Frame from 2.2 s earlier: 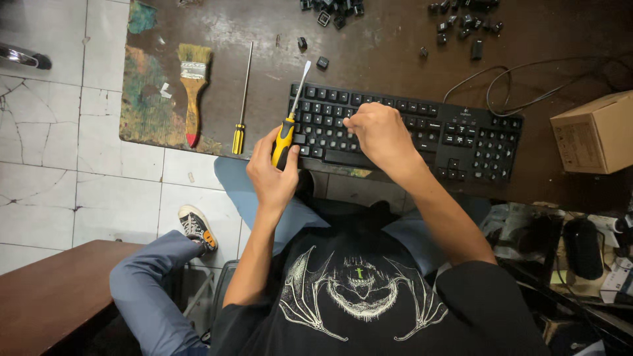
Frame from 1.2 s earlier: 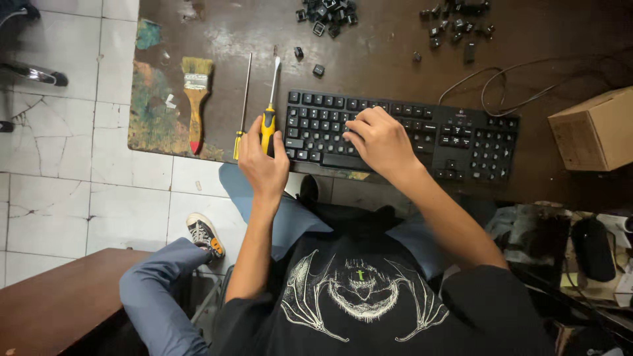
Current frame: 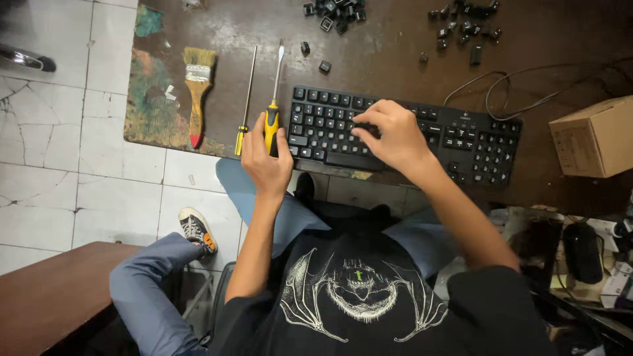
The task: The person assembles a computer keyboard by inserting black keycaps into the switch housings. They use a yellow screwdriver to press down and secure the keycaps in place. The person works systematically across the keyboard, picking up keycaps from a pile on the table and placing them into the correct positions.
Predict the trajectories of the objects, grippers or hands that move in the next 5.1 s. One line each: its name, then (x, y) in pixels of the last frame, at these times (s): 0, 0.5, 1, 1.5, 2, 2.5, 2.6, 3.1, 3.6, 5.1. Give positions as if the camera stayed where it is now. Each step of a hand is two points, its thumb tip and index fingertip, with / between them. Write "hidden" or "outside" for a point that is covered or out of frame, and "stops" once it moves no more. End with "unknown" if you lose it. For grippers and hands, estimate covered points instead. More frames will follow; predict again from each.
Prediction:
black keycap: hidden hidden hidden hidden (372, 80) (377, 117) (373, 118) hidden hidden hidden
left hand: (279, 129)/(263, 114) (279, 127)/(263, 113) (277, 122)/(262, 111) (277, 126)/(266, 116) (336, 114)/(328, 97) (381, 125)/(376, 104) (374, 128)/(373, 112) (361, 130)/(361, 130) (365, 127)/(357, 136) (387, 124)/(388, 111)
right hand: (357, 130)/(358, 122) (355, 124)/(356, 119) (363, 49)/(360, 46) outside (379, 74)/(363, 73) (380, 122)/(385, 116) (387, 117)/(392, 107) (406, 123)/(409, 118) (390, 127)/(387, 122) (392, 117)/(389, 106)

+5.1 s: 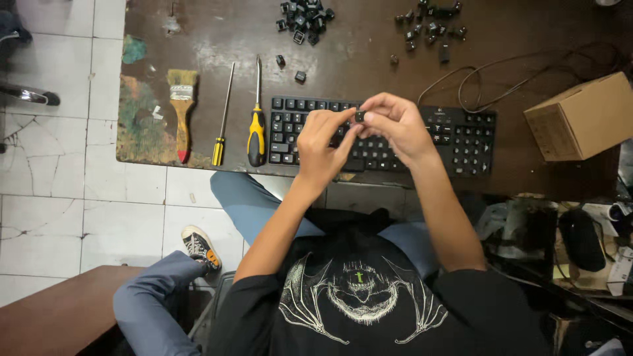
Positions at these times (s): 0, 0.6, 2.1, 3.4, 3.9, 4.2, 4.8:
black keycap: (360, 116) hidden (283, 75) stops
black keycap: hidden hidden (341, 93) (355, 126) (348, 128) hidden hidden
left hand: (359, 124)/(356, 110) (317, 102)/(315, 95) (337, 98)/(348, 80) (345, 135)/(356, 118) (340, 131)/(348, 115) (324, 141)/(325, 131) (319, 151)/(320, 143)
right hand: (366, 117)/(363, 107) (368, 126)/(366, 114) (389, 112)/(391, 106) (354, 134)/(353, 134) (355, 135)/(355, 132) (356, 65)/(351, 64) (322, 54)/(321, 53)

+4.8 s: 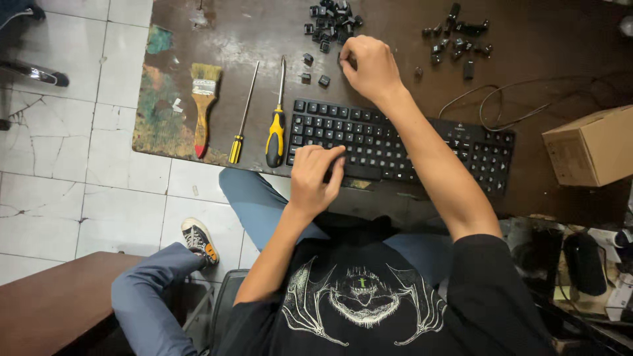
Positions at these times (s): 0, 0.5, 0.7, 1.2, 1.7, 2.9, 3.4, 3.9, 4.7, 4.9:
black keycap: (344, 59) (383, 114) (391, 133) (387, 140) (383, 141) (389, 141) (384, 142) (383, 142) hidden hidden
left hand: (340, 158)/(342, 151) (369, 137)/(369, 122) (389, 140)/(389, 127) (379, 145)/(382, 136) (375, 147)/(378, 139) (382, 138)/(379, 146) (382, 142)/(376, 145) (380, 140)/(376, 144) (365, 133)/(372, 127) (354, 129)/(357, 120)
right hand: (347, 60)/(346, 59) (388, 118)/(381, 100) (389, 143)/(394, 121) (393, 145)/(396, 137) (387, 146)/(390, 140) (387, 144)/(386, 142) (385, 146)/(387, 141) (384, 144)/(386, 141) (389, 141)/(391, 135) (386, 141)/(386, 141)

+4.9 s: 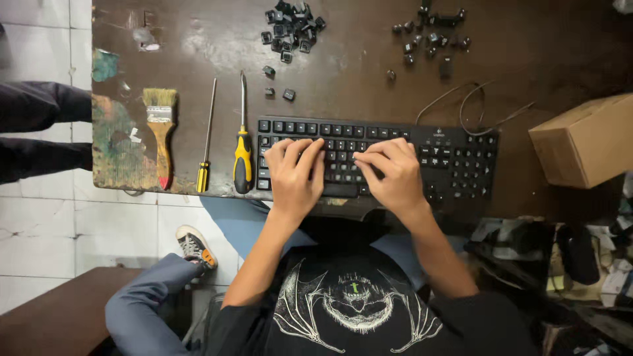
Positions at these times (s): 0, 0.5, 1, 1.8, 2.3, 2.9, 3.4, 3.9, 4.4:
black keycap: hidden (319, 21) (350, 78) (379, 144) (368, 158) stops
left hand: (320, 151)/(322, 142) (319, 171)/(321, 160) (325, 150)/(323, 139) (375, 150)/(379, 143) (364, 160)/(364, 155) (361, 165)/(365, 157) (366, 161)/(364, 155) (367, 157)/(362, 162) (369, 161)/(363, 163)
right hand: (356, 159)/(356, 160) (323, 33)/(314, 9) (353, 81)/(345, 71) (380, 133)/(374, 140) (372, 163)/(374, 153) (370, 159)/(370, 158) stops

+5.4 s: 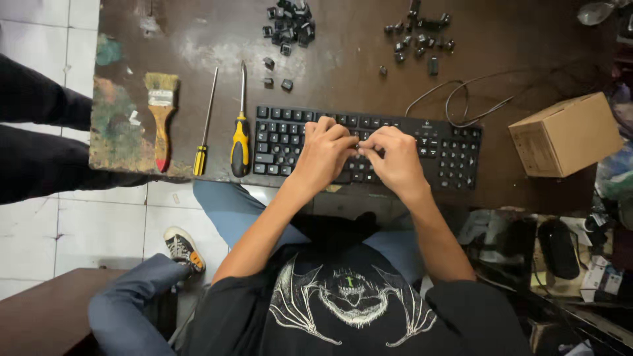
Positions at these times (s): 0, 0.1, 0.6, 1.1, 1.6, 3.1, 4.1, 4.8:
black keycap: hidden hidden hidden (314, 27) (355, 73) (346, 86) stops
black keycap: hidden hidden hidden hidden hidden (290, 40) (367, 136) (369, 145)
left hand: (357, 152)/(355, 145) (350, 149)/(352, 139) (332, 153)/(332, 146) (320, 160)/(319, 155) (320, 156)/(319, 153) (300, 114)/(301, 112) (362, 146)/(361, 137) (365, 149)/(364, 147)
right hand: (363, 150)/(363, 149) (364, 148)/(363, 144) (356, 98)/(355, 95) (316, 29)/(311, 23) (357, 75)/(345, 71) (295, 42)/(295, 37) (375, 141)/(375, 131) (374, 148)/(373, 148)

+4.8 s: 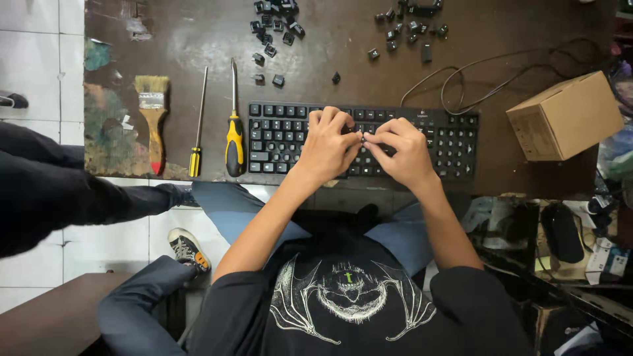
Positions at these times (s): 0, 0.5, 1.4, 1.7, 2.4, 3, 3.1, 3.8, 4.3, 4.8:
black keycap: hidden hidden hidden (263, 7) (317, 94) (376, 139) stops
left hand: (358, 142)/(357, 140) (343, 140)/(348, 131) (311, 141)/(310, 135) (310, 142)/(307, 137) (304, 116)/(297, 101) (369, 145)/(369, 137) (370, 144)/(371, 137) (367, 142)/(369, 139) stops
right hand: (367, 141)/(366, 141) (373, 138)/(372, 134) outside (270, 6)/(266, 1) (317, 101)/(315, 81) (377, 145)/(377, 128) (379, 144)/(380, 129) (380, 139)/(378, 136) (381, 140)/(381, 135) (380, 141)/(381, 142)

